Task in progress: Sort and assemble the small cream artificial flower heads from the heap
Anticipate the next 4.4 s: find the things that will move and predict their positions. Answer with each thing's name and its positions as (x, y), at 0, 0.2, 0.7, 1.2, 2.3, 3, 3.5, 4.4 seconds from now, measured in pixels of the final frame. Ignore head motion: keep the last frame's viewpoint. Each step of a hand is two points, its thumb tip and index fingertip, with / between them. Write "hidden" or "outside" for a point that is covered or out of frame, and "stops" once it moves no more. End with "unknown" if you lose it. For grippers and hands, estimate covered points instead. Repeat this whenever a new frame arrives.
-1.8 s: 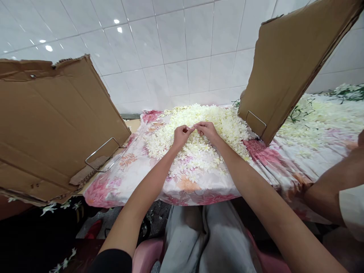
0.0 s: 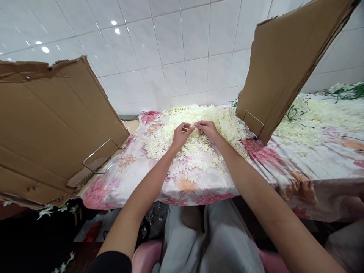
left hand: (196, 128)/(190, 127) (194, 126)/(189, 130) (195, 128)/(186, 133) (195, 127)/(186, 132) (193, 129)/(189, 132) (195, 131)/(193, 131) (195, 130)/(190, 136) (195, 128)/(193, 132)

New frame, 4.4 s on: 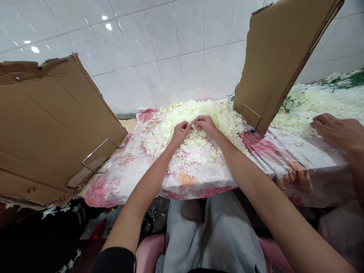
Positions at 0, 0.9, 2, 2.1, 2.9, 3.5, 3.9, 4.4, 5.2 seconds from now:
left hand: (193, 124)/(191, 128) (197, 126)/(187, 131) (186, 126)/(191, 125) (185, 126)/(191, 127) (192, 124)/(190, 128) (188, 123)/(189, 122) (185, 126)/(187, 119) (192, 123)/(189, 125) (191, 124)/(187, 126)

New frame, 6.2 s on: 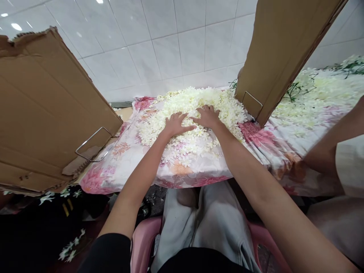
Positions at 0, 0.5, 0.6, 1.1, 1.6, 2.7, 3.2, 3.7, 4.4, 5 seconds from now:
left hand: (195, 127)/(188, 115) (192, 118)/(187, 119) (191, 118)/(185, 119) (194, 114)/(188, 107) (197, 114)/(190, 104) (185, 106)/(183, 111) (187, 107)/(182, 110) (187, 109)/(185, 112) (189, 111)/(188, 110) (191, 112)/(187, 112)
right hand: (190, 116)/(196, 110) (192, 111)/(198, 115) (193, 108)/(199, 113) unknown

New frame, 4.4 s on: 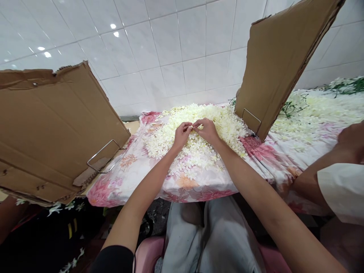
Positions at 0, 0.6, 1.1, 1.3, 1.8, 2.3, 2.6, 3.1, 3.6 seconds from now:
left hand: (194, 126)/(192, 125) (195, 127)/(191, 126) (195, 128)/(193, 126) (197, 129)/(193, 127) (193, 129)/(195, 129) stops

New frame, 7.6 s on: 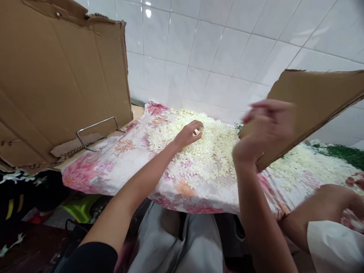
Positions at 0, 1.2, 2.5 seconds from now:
left hand: (201, 133)/(203, 129) (204, 138)/(199, 134) (206, 137)/(200, 139)

